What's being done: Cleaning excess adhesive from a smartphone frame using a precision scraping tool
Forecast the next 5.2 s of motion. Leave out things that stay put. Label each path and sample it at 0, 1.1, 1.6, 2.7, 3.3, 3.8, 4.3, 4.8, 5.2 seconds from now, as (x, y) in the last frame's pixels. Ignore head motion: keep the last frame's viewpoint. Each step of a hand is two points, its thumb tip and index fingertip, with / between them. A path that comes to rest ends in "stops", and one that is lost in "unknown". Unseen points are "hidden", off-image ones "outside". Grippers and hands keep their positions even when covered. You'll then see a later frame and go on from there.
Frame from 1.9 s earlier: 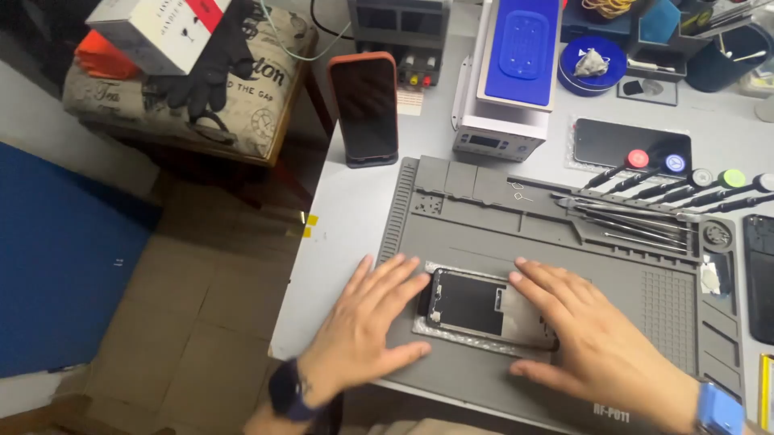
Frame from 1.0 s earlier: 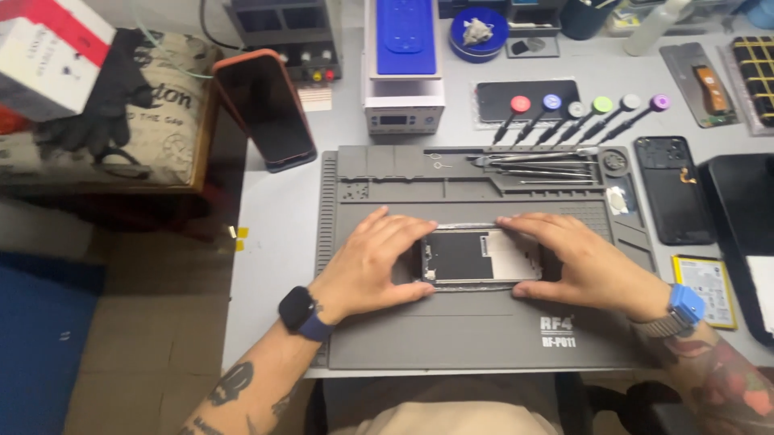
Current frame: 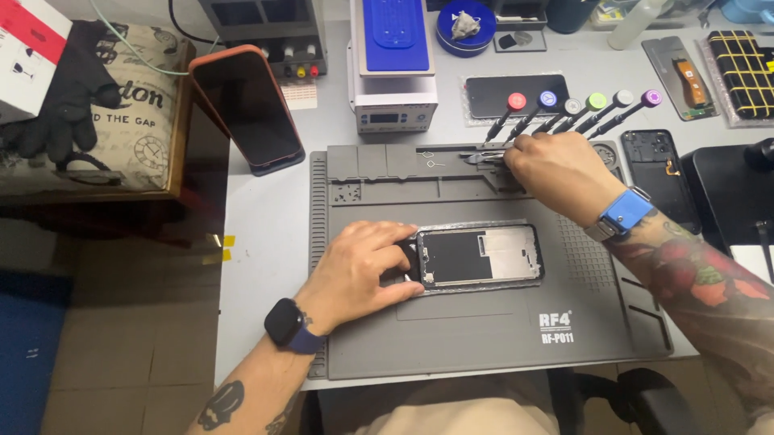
metal tweezers: hidden (494, 208) (472, 204) (468, 199) (469, 201) (468, 200) (471, 209) (518, 190) (579, 237)
left hand: (418, 288)/(403, 267) (425, 292)/(413, 214) (423, 291)/(416, 230) (425, 289)/(415, 233) (426, 291)/(414, 234) (426, 291)/(414, 233) (426, 292)/(415, 233) (428, 297)/(417, 222) (435, 313)/(423, 248)
right hand: (525, 165)/(527, 166) (466, 237)/(464, 222) (446, 235)/(447, 231) (443, 236)/(445, 232) (442, 240)/(442, 236) (443, 233)/(444, 228) (443, 236)/(444, 232) (482, 210)/(491, 203) (556, 255)/(549, 233)

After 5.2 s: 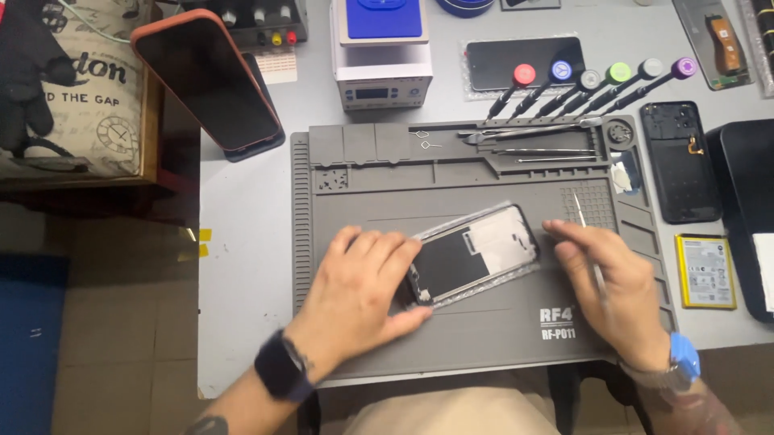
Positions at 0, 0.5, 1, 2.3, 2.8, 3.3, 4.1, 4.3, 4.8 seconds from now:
smartphone frame: (473, 254) (466, 273) (470, 274) (417, 276) (388, 291) (404, 288) (451, 280) (456, 280) (464, 273)
clear bubble wrap sleeve: (481, 282) (433, 275) (433, 249) (470, 285) (456, 291) outside (519, 66) stops
metal tweezers: (593, 254) (552, 230) (536, 233) (505, 234) (471, 241) (550, 229) (770, 195) (619, 231) (554, 195)
left hand: (429, 312)/(415, 244) (490, 386)/(448, 322) (477, 354)/(451, 301) (451, 277)/(391, 193) (418, 290)/(347, 209) (435, 287)/(373, 206) (466, 322)/(433, 247) (449, 352)/(435, 290) (426, 324)/(438, 257)
right hand: (561, 250)/(554, 226) (558, 233)/(524, 188) (497, 233)/(497, 211) (470, 249)/(482, 217) (459, 237)/(457, 232) outside/(645, 0) (692, 147)/(642, 121) (566, 223)/(552, 210) (505, 203)/(504, 190)

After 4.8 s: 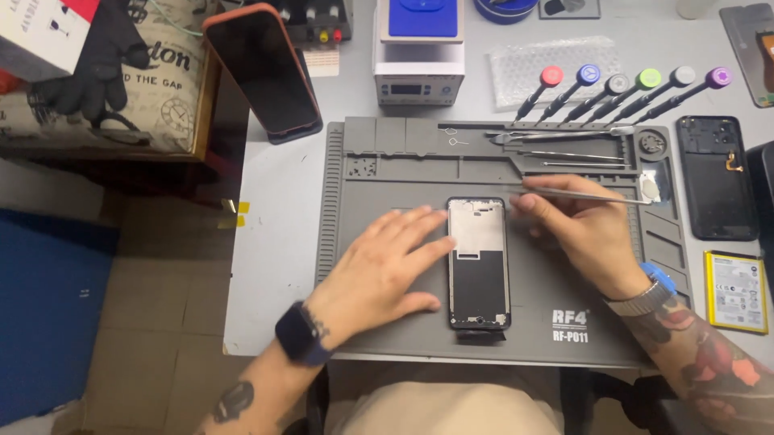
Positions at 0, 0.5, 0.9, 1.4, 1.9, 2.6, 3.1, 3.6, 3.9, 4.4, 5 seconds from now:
smartphone frame: (478, 263) (488, 276) (481, 264) (479, 262) (471, 258) (477, 253) stops
metal tweezers: (574, 195) (616, 178) (612, 189) (553, 207) (456, 237) (499, 218) (503, 228) stops
left hand: (436, 309)/(454, 245) (473, 316)/(492, 249) (516, 309)/(489, 235) (513, 378)/(488, 295) (425, 293)/(406, 255) (434, 283)/(421, 242) (459, 347)/(435, 273) (457, 347)/(436, 272) (449, 330)/(432, 266) (430, 289)/(410, 196) (430, 287)/(408, 196)
right hand: (524, 199)/(524, 187) (563, 174)/(567, 171) (553, 186)/(561, 187) (566, 200)/(532, 171) (468, 238)/(458, 229) (486, 219)/(473, 219) (482, 234)/(448, 227) (475, 234)/(448, 226) (471, 237)/(445, 226) (473, 234)/(445, 231) (483, 242)/(445, 237)

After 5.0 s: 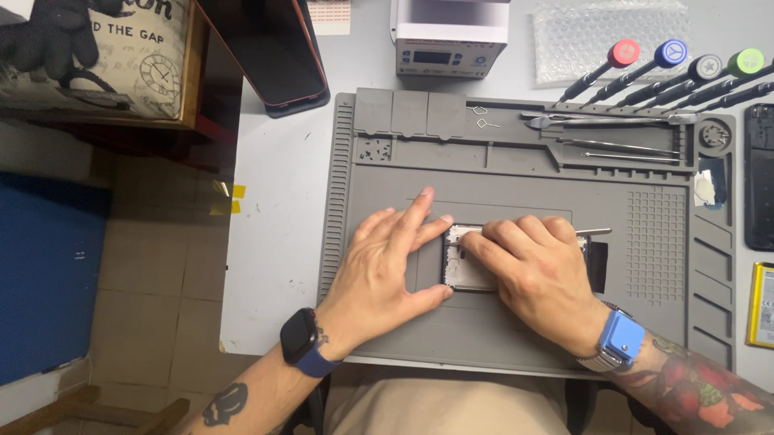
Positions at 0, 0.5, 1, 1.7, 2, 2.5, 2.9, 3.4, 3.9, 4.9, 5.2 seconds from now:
left hand: (448, 292)/(429, 192) (449, 293)/(436, 198) (448, 293)/(436, 200) (449, 292)/(437, 200) (448, 292)/(437, 201) (448, 293)/(437, 204) (449, 292)/(438, 205) (448, 292)/(439, 210) stops

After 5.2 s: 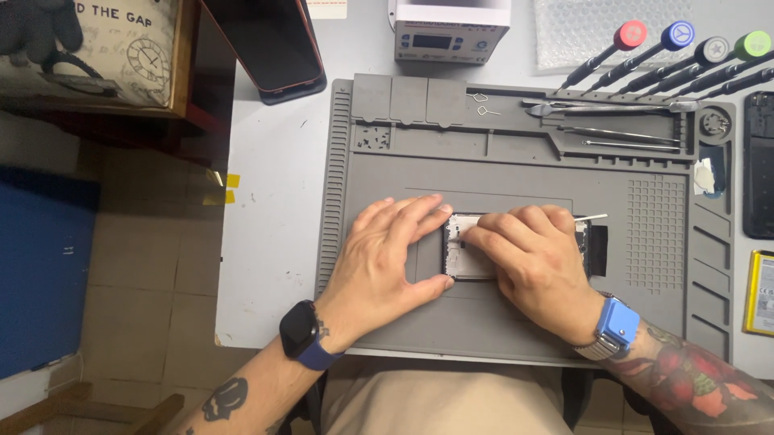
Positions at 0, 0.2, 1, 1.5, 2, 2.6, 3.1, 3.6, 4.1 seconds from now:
right hand: (507, 238)/(467, 234) (502, 238)/(468, 232) (502, 235)/(466, 234) (499, 235)/(466, 232) (495, 240)/(465, 237) (496, 244)/(464, 244) stops

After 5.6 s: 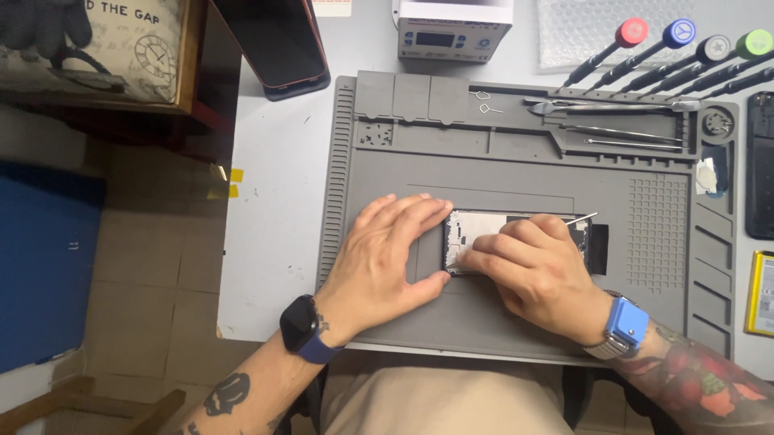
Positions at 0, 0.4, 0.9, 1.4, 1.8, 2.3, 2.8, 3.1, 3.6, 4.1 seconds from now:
metal tweezers: (526, 239) (527, 236) (529, 238) (529, 241) (533, 239) (534, 250) (531, 245) (531, 244) (537, 217) (536, 232)
right hand: (491, 252)/(461, 255) (491, 251)/(461, 254) (496, 249)/(462, 248) (493, 254)/(461, 255) (495, 252)/(464, 248) (492, 258)/(464, 255) (492, 258)/(462, 254) (497, 251)/(464, 253) (494, 224)/(467, 219) (501, 238)/(467, 238)

